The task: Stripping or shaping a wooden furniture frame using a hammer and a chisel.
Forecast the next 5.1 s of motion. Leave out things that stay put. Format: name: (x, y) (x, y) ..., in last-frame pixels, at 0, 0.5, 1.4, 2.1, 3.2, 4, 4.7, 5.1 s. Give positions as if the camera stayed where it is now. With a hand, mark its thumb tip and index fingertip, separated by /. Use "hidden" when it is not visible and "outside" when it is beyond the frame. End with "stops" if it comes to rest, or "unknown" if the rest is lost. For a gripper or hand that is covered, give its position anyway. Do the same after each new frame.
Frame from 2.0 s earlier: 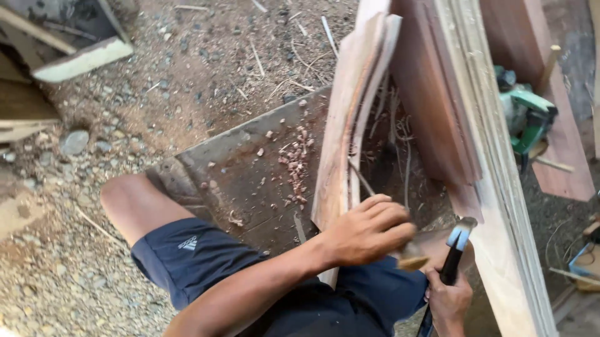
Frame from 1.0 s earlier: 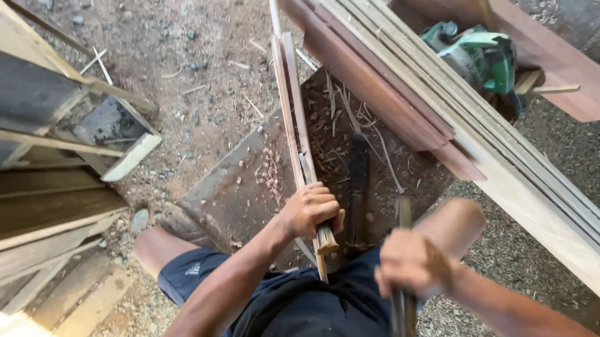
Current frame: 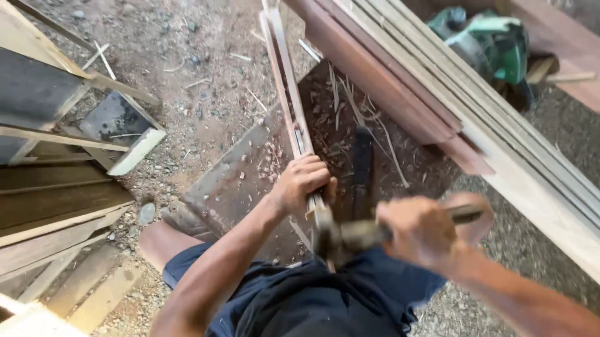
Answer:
claw hammer with black handle: (380, 231) (387, 195) (336, 204) (340, 206) (323, 22) outside (339, 206) (341, 208)
narrow chisel: (308, 178) (307, 170) (174, 10) (251, 65) (281, 68) (282, 77) (284, 90) (243, 158)
curved grooved wooden frame piece: (295, 122) (295, 122) (293, 126) (297, 130) (296, 131) (296, 131) (292, 144) (293, 140)
left hand: (331, 182)/(318, 189) (335, 169)/(317, 176) outside (249, 17)/(250, 40) (286, 31)/(291, 48) (287, 41)/(290, 58) (267, 51)/(284, 83) (249, 138)/(251, 145)
right hand: (382, 206)/(393, 209) (358, 213)/(373, 223) (311, 207)/(317, 200) (314, 215)/(319, 205) outside (343, 27)/(348, 27) (307, 208)/(317, 199) (314, 209)/(327, 201)

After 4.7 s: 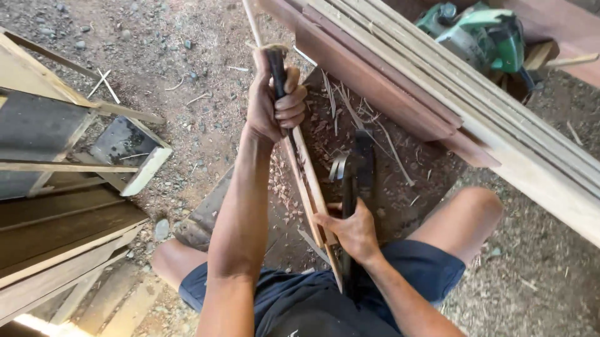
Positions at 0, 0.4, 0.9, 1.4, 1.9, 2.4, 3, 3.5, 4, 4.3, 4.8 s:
claw hammer with black handle: (349, 208) (352, 210) (436, 226) (452, 217) (449, 233) (449, 226) (447, 231) (449, 229) stops
narrow chisel: (281, 98) (252, 169) hidden hidden hidden hidden hidden (287, 193) stops
curved grooved wooden frame piece: (297, 150) (297, 146) (281, 154) (149, 169) (252, 134) (288, 129) (291, 139) (294, 141) (302, 142) stops
left hand: (259, 64)/(279, 92) (254, 149)/(257, 155) (301, 160)/(282, 150) (188, 146)/(217, 129) (258, 105)/(243, 103) (296, 118)/(273, 115) (308, 155)/(271, 133) (296, 143)/(290, 142) (294, 158)/(288, 154) (309, 164)/(284, 137) (354, 220)/(331, 211)
right hand: (317, 213)/(327, 203) (324, 214)/(337, 204) (413, 219)/(424, 204) (430, 222)/(444, 217) (431, 223)/(433, 233) (429, 220)/(429, 225) (428, 219)/(430, 226) (430, 217)/(432, 224) (430, 216)/(431, 224) stops

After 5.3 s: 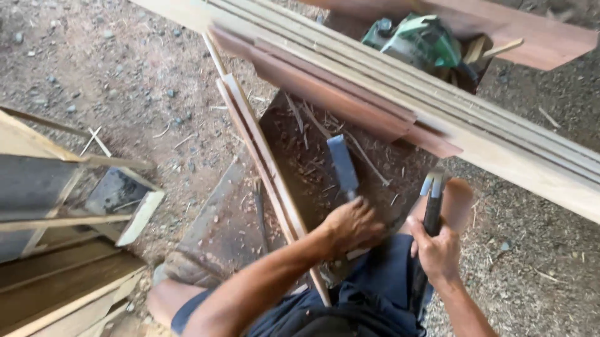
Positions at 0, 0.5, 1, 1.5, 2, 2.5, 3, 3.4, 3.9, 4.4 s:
claw hammer with black handle: (430, 227) (437, 228) (412, 245) (421, 228) (364, 131) (345, 63) (296, 63) (388, 182) (432, 202) (426, 198)
wide chisel with wooden handle: (351, 192) (226, 92) (254, 118) (260, 123) (262, 139) (246, 147) (243, 146) (255, 144) (233, 113) (262, 119)
left hand: (371, 238)/(375, 225) (238, 72)/(241, 82) (269, 92)/(269, 100) (276, 100)/(275, 103) (279, 120)/(278, 114) (263, 125)/(255, 124) (259, 128)/(242, 122) (273, 126)/(267, 122) (238, 92)/(235, 99) (272, 101)/(267, 104)
right hand: (411, 218)/(413, 229) (415, 237)/(415, 236) (398, 268)/(402, 281) (404, 255)/(408, 269) (372, 194)/(368, 194) (328, 137)/(338, 148) (328, 151)/(342, 150) (399, 222)/(404, 232) (424, 225)/(425, 245) (422, 220)/(423, 237)

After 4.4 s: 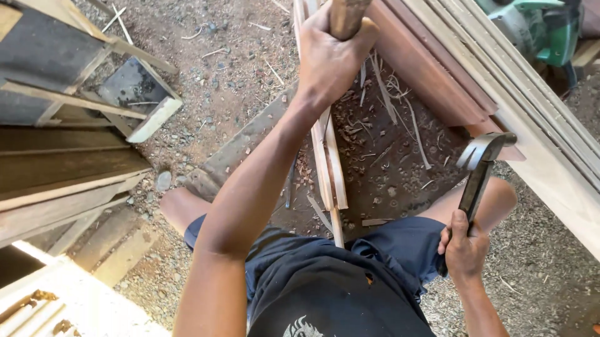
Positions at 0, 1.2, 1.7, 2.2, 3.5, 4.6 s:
claw hammer with black handle: (472, 192) (591, 86) outside (480, 95) (487, 171) (505, 84)
wide chisel with wooden handle: (337, 47) (338, 76) (323, 76) (325, 73) (348, 71) (339, 79)
left hand: (370, 26)/(359, 28) (367, 62)/(360, 70) (351, 61)/(346, 67) (352, 59)/(344, 64) (379, 57)/(370, 63) (370, 87)/(366, 89)
right hand: (460, 211)/(449, 228) (576, 153)/(527, 164) (574, 77)/(553, 115) (484, 159)/(472, 163) (478, 204)/(467, 224) (512, 157)/(523, 164)

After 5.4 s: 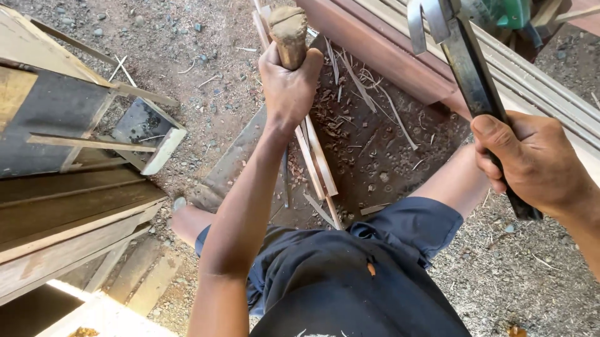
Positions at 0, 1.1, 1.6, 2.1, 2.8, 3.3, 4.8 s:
claw hammer with black handle: (473, 84) (458, 73) (421, 26) (420, 44) (526, 63) (435, 71) (472, 168)
wide chisel with wooden handle: (292, 66) (299, 75) (291, 81) (286, 83) (297, 84) (275, 74) (273, 138)
left hand: (314, 52)/(305, 60) (322, 68)/(319, 68) (313, 71)/(312, 87) (310, 77)/(303, 77) (319, 77)/(312, 90) (290, 54)/(285, 57) (293, 116)/(283, 118)
right hand: (477, 127)/(482, 153) (460, 121)/(469, 146) (436, 77)/(460, 111) (438, 108)/(469, 128) (507, 55)/(495, 100) (434, 112)/(463, 142) (464, 187)/(460, 208)

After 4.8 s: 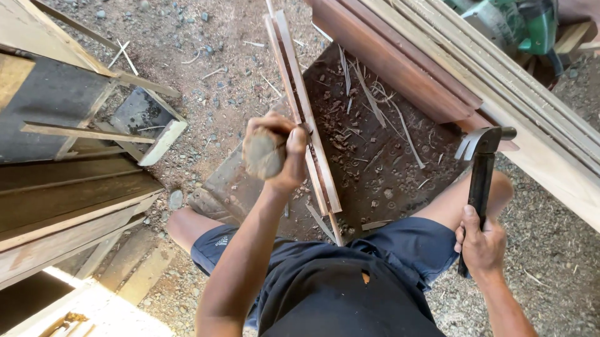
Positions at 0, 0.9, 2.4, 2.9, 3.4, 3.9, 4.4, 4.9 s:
claw hammer with black handle: (479, 187) (368, 119) hidden hidden hidden (490, 181) stops
wide chisel with wooden handle: (277, 148) (290, 117) (202, 148) (219, 123) (228, 115) (229, 111) (231, 98) (236, 89)
left hand: (300, 125)/(289, 126) (305, 76)/(300, 75) (200, 146)/(192, 140) (227, 122)/(218, 124) (233, 115)/(224, 120) (232, 107)/(223, 111) (234, 88)/(228, 99) (243, 74)/(236, 85)
right hand: (468, 207)/(461, 227) (406, 142)/(425, 136) unknown

